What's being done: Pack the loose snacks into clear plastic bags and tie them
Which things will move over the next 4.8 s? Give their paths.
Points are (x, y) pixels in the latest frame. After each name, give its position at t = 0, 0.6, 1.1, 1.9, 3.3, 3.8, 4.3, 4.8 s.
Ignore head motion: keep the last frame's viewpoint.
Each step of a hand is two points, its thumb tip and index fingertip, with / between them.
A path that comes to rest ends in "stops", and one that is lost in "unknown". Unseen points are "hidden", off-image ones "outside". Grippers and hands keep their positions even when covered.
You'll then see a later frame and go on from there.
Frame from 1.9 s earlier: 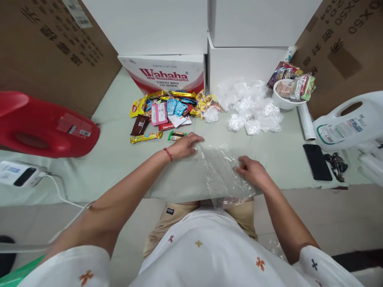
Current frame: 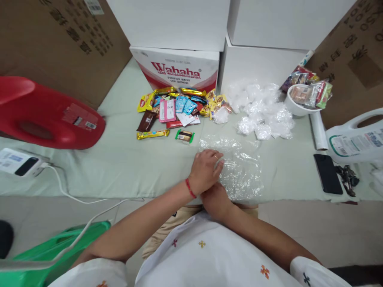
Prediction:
clear plastic sheet: (235, 167) (213, 176) (218, 172) (209, 175) (213, 171) (214, 171) (216, 163) (219, 154)
white snack packet: (187, 120) (182, 119) (203, 128) (211, 160) (211, 164) (217, 164) stops
left hand: (220, 160)/(222, 156) (207, 164)/(208, 151) (206, 164)/(208, 151) (198, 158)/(205, 149) (196, 156)/(202, 146) (188, 198)/(194, 191) (184, 185)/(189, 186) (196, 151)/(196, 153)
right hand: (201, 192)/(196, 190) (184, 115)/(197, 117) (209, 133)/(215, 135) (215, 171)/(216, 159) (217, 173)/(214, 156) (239, 191)/(236, 191) (242, 191)/(238, 190) (245, 150)/(244, 152)

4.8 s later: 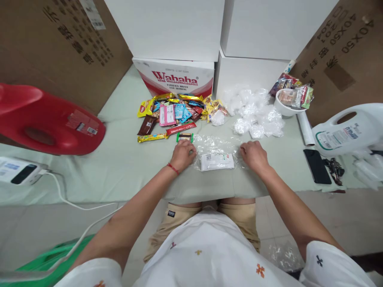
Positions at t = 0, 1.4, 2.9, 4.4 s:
clear plastic sheet: (218, 153) (229, 162) (227, 158) (300, 89)
white snack packet: (217, 161) (221, 161) (224, 158) (300, 90)
left hand: (195, 152)/(195, 154) (208, 157)/(212, 159) (220, 173)/(217, 166) (196, 168)/(199, 166)
right hand: (241, 147)/(240, 150) (216, 179)/(209, 177) (223, 160)/(220, 156) (299, 91)/(297, 93)

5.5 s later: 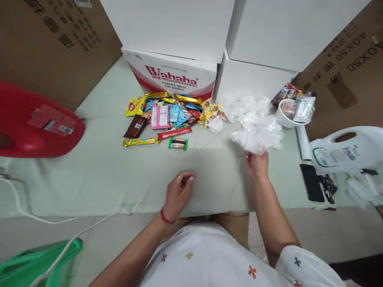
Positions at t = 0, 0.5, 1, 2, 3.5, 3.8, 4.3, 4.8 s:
clear plastic sheet: (305, 108) (305, 108) (305, 108) (305, 108) (305, 108) (305, 108) (305, 108) (318, 121)
white snack packet: (305, 108) (305, 108) (305, 108) (305, 108) (305, 108) (305, 108) (305, 108) (318, 121)
clear plastic sheet: (251, 141) (217, 173) (205, 169) (222, 169) (233, 171) (237, 170) (215, 180) (217, 178)
folded clear plastic wad: (259, 141) (226, 174) (256, 145) (264, 146) stops
white bowl of snacks: (293, 112) (293, 112) (293, 112) (293, 112) (293, 112) (293, 112) (293, 112) (302, 123)
left hand: (194, 177)/(194, 176) (216, 173)/(214, 166) (201, 173)/(204, 167) (215, 174)/(212, 172) (223, 176)/(217, 180) (218, 171)/(213, 177) (192, 183)/(192, 189) (194, 184)/(194, 190)
right hand: (247, 148)/(249, 147) (232, 169)/(230, 162) (253, 149)/(259, 140) (229, 170)/(229, 168) (249, 181)/(249, 171) (248, 173)/(245, 175) unknown

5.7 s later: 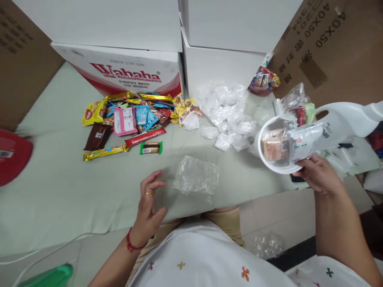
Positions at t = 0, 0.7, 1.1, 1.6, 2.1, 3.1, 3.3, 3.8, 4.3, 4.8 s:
clear plastic sheet: (306, 141) (236, 183) (238, 183) (236, 180) (230, 182) (231, 180) (213, 161) (241, 147) (261, 113) (278, 103)
white snack packet: (306, 141) (236, 183) (238, 183) (236, 180) (230, 182) (231, 180) (213, 161) (241, 147) (261, 113) (278, 103)
clear plastic sheet: (196, 175) (196, 175) (196, 175) (196, 175) (196, 175) (196, 175) (196, 175) (196, 175) (193, 167) (191, 161)
white bowl of snacks: (283, 145) (229, 184) (230, 182) (230, 181) (230, 185) (225, 180) (211, 164) (235, 154) (255, 122) (268, 109)
clear plastic bowl: (265, 113) (265, 113) (265, 113) (265, 113) (265, 113) (292, 111) (273, 155) (232, 178) stops
small plastic wad: (255, 149) (255, 149) (255, 149) (255, 149) (255, 149) (255, 149) (256, 150) (261, 159) (265, 167) (265, 167)
left hand: (167, 199)/(166, 186) (225, 165)/(217, 153) (219, 168)/(219, 164) (216, 169)/(211, 177) (214, 178)/(218, 175) (206, 184)/(204, 189) (198, 172)/(191, 176) (214, 159)/(212, 164) (218, 138)/(214, 142) (183, 171)/(185, 161)
right hand: (292, 162)/(293, 156) (244, 186)/(241, 182) (243, 181)/(246, 179) (245, 179)/(246, 180) (240, 179)/(234, 164) (284, 131)/(282, 130) (285, 170)/(279, 166) (258, 175)/(252, 167) (266, 142)/(261, 142) (265, 119)/(264, 118)

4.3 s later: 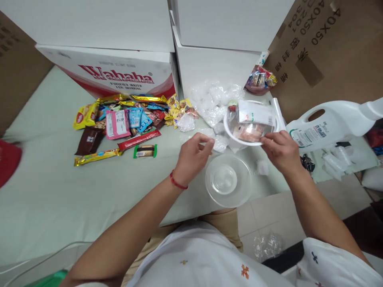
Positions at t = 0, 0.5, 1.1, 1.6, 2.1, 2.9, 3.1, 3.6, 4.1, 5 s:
clear plastic sheet: (256, 114) (275, 104) (274, 91) stops
white snack packet: (256, 114) (275, 104) (274, 91) stops
clear plastic sheet: (183, 169) (187, 163) (179, 185) (175, 186) (176, 191) (164, 199) (165, 203) (168, 194) (172, 192) (184, 192)
white bowl of snacks: (250, 124) (265, 110) (265, 97) stops
clear plastic bowl: (228, 180) (228, 180) (228, 180) (228, 180) (228, 180) (228, 180) (228, 180) (245, 164) (247, 159) (247, 159)
left hand: (212, 141)/(209, 145) (179, 175)/(181, 164) (140, 183)/(141, 174) (140, 213)/(145, 216) (149, 219)/(148, 222) (125, 190)/(124, 188) (121, 189)/(120, 194) (126, 210)/(133, 185) (149, 218)/(147, 179) (153, 204)/(154, 174)
right hand: (262, 143)/(258, 143) (262, 119)/(262, 118) (255, 111)/(254, 111) (186, 186)/(186, 191) (181, 195)/(179, 199) (182, 194)/(194, 192) (190, 190)/(198, 191) (228, 179)/(230, 166) (190, 172)/(192, 173) (187, 165)/(185, 167)

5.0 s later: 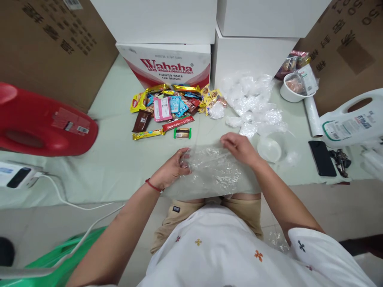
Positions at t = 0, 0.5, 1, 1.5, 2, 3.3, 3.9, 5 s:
clear plastic sheet: (214, 169) (213, 166) (220, 159) (221, 165) (214, 165) (219, 163) (223, 166) (214, 165)
small green-edged snack packet: (183, 133) (183, 133) (183, 133) (178, 134) hidden (203, 131) stops
long red snack stick: (178, 124) (178, 124) (178, 124) (178, 124) (172, 125) hidden (211, 121) (213, 159)
light blue snack packet: hidden hidden hidden hidden hidden hidden (216, 138) (198, 103)
left hand: (193, 172)/(190, 151) (187, 166)/(190, 145) (209, 159)/(208, 147) (203, 170)/(202, 155) (204, 171)/(202, 155) (202, 170)/(201, 155) (201, 170)/(201, 155) (191, 165)/(193, 151)
right hand: (221, 143)/(218, 146) (223, 139)/(222, 141) (238, 131)/(238, 132) (178, 137)/(180, 130) (182, 123)/(180, 120) unknown

